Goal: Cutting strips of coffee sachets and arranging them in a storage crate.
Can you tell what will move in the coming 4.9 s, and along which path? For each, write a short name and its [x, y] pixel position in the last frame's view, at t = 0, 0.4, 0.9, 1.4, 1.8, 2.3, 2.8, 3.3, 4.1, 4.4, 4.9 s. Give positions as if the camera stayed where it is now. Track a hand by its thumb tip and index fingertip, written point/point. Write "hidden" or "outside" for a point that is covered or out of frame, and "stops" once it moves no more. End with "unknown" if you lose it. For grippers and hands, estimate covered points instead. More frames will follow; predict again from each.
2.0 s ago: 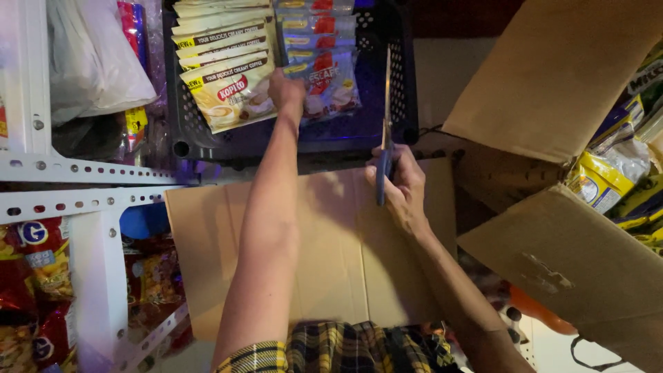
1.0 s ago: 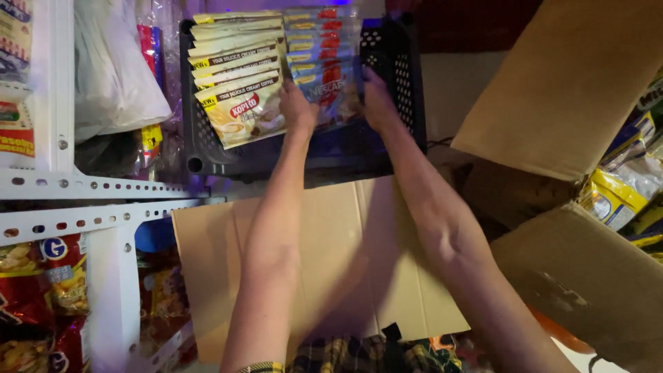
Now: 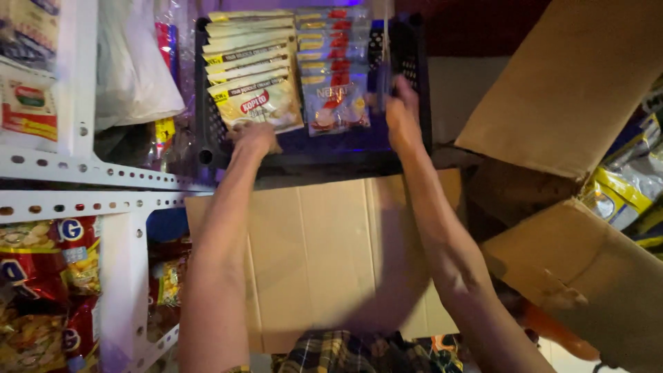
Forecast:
blue-handled scissors: [384, 70] [378, 81] [386, 93] [409, 175] [404, 193] [391, 163] [382, 174] [413, 187] [466, 167] [453, 168] [460, 169]
strip of cream Kopiko sachets: hidden hidden outside outside outside outside outside outside [401, 202] [391, 217] [382, 226]
cream Kopiko sachet: [257, 107] [255, 98] [253, 93] [276, 90] stops
left hand: [281, 150]/[268, 128] [269, 140]/[257, 120] [276, 119]/[276, 111] [448, 115]/[450, 83] outside outside outside outside [364, 200]/[360, 153] [362, 214]/[356, 182] [349, 222]/[346, 188]
right hand: [382, 97]/[381, 85] [364, 113]/[373, 111] [365, 127]/[369, 121] [396, 209]/[400, 199] [398, 212]/[399, 190] [396, 212]/[401, 183] [404, 208]/[407, 178] [408, 204]/[403, 185] [431, 218]/[430, 188] [420, 216]/[423, 197] [427, 215]/[428, 193]

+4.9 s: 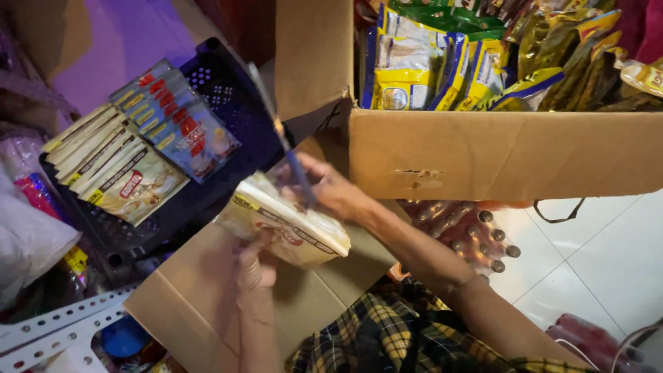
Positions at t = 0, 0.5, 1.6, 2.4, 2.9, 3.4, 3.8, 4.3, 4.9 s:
blue-handled scissors: [285, 143] [292, 113] [281, 51] [266, 71] [258, 97] [256, 126] [320, 188] [374, 268] [367, 282]
strip of cream Kopiko sachets: [285, 223] [264, 221] [232, 221] [268, 231] [282, 237] [282, 240] [290, 223] [269, 220] [268, 227]
left hand: [265, 237]/[249, 213] [218, 271]/[202, 237] [158, 335]/[157, 313] [185, 330]/[199, 324] [220, 297]/[209, 312] [240, 303]/[242, 289] [252, 297]/[252, 286] [223, 275]/[225, 256] [223, 274]/[211, 240]
right hand: [286, 194]/[280, 176] [296, 176]/[295, 145] [287, 114]/[263, 61] [294, 116]/[279, 90] [300, 121]/[293, 109] [290, 147]/[282, 125] [339, 239]/[333, 216] [418, 278]/[392, 278] [412, 290]/[385, 299]

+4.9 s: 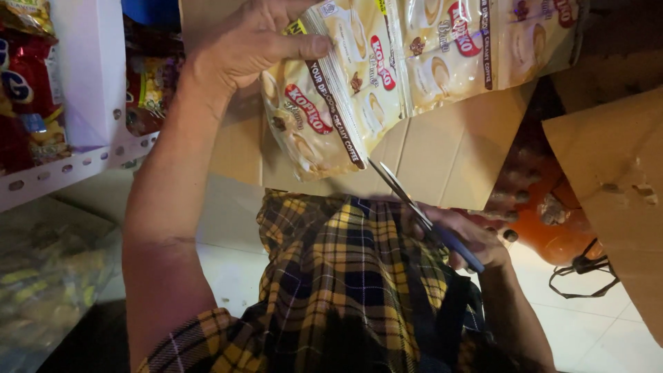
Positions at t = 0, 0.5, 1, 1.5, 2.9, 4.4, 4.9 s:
blue-handled scissors: [423, 216] [422, 217] [411, 206] [403, 201] [386, 193] [382, 182] [380, 172]
left hand: [328, 60]/[350, 3] [323, 63]/outside [327, 64]/[338, 31] [327, 68]/[343, 15] [314, 105]/[336, 22] [341, 131]/[361, 79] [338, 133]/[354, 82]
right hand: [471, 266]/[417, 241] [465, 268]/[419, 245] [434, 261]/[401, 232] [435, 252]/[396, 228] [394, 236]/[380, 223] [393, 228]/[367, 178] [398, 221]/[386, 209]

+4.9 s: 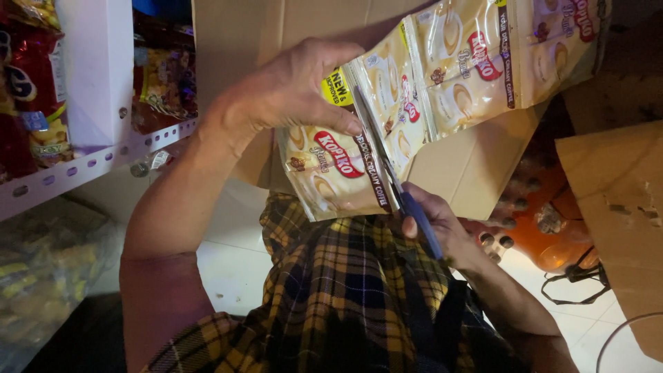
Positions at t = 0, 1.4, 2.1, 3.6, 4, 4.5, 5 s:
blue-handled scissors: [393, 178] [385, 174] [379, 169] [485, 164] [482, 174] [496, 176] [480, 168]
strip of cream Kopiko sachets: [435, 88] [446, 92] [461, 88] [477, 85] [478, 82] [469, 88] [472, 88]
left hand: [359, 138]/[377, 88] [358, 147]/[381, 93] [352, 151]/[382, 86] [363, 59]/[355, 27] [409, 99]/[397, 37] [400, 97]/[401, 31] [426, 87]/[432, 50]
right hand: [409, 229]/[395, 215] [390, 213]/[374, 197] [386, 209]/[370, 199] [462, 206]/[472, 192] [468, 222]/[470, 209] [468, 215]/[481, 207] [454, 212]/[462, 197]

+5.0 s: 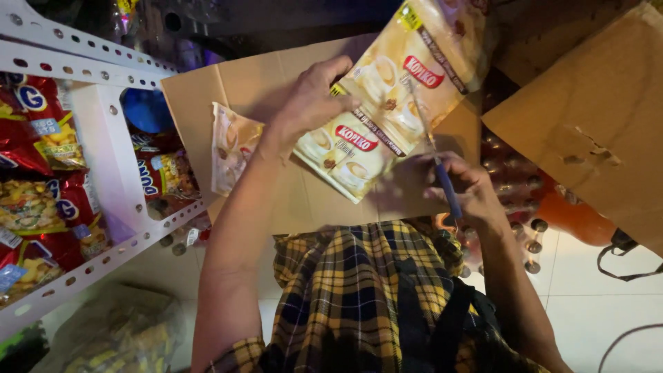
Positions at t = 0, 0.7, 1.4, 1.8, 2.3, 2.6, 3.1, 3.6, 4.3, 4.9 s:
blue-handled scissors: [434, 153] [422, 149] [330, 144] [344, 137] [374, 123] [369, 127] [364, 83] [390, 35] outside outside
cream Kopiko sachet: [234, 150] [234, 150] [234, 150] [98, 203] [171, 193] [297, 124] [313, 83] [334, 78] outside outside
left hand: [354, 104]/[348, 75] [244, 144]/[229, 130] [193, 192]/[175, 181] [188, 206]/[169, 194] [214, 188]/[199, 163] [299, 145]/[297, 112] [323, 117]/[313, 79] [315, 55]/[303, 45] outside outside
right hand: [426, 199]/[428, 183] [412, 198]/[420, 181] [333, 182]/[335, 164] [346, 181]/[347, 164] [351, 169]/[352, 139] [356, 179]/[354, 132] [375, 136]/[386, 106] [379, 96]/[395, 68] [320, 18]/outside outside

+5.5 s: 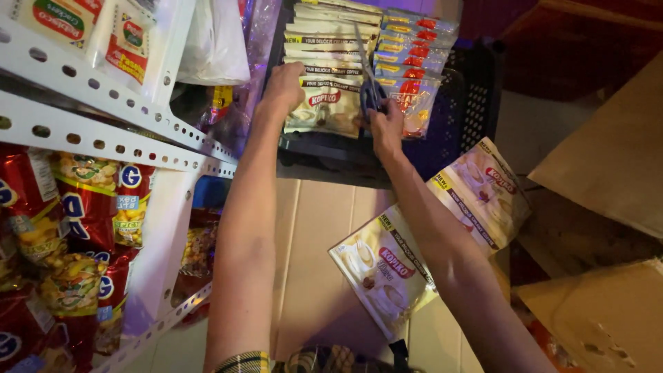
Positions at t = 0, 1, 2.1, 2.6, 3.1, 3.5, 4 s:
blue-handled scissors: [370, 81] [489, 90] [492, 339] [464, 367] [456, 360] [457, 353] [455, 353]
strip of cream Kopiko sachets: [430, 233] [428, 244] [424, 242] [398, 244] stops
left hand: [293, 86]/[303, 71] [396, 242]/[408, 199] [387, 264]/[386, 247] [364, 259]/[362, 239] [365, 264]/[364, 244] stops
right hand: [371, 110]/[375, 104] [445, 112]/[462, 103] outside/[497, 358] outside outside outside/[458, 372] outside

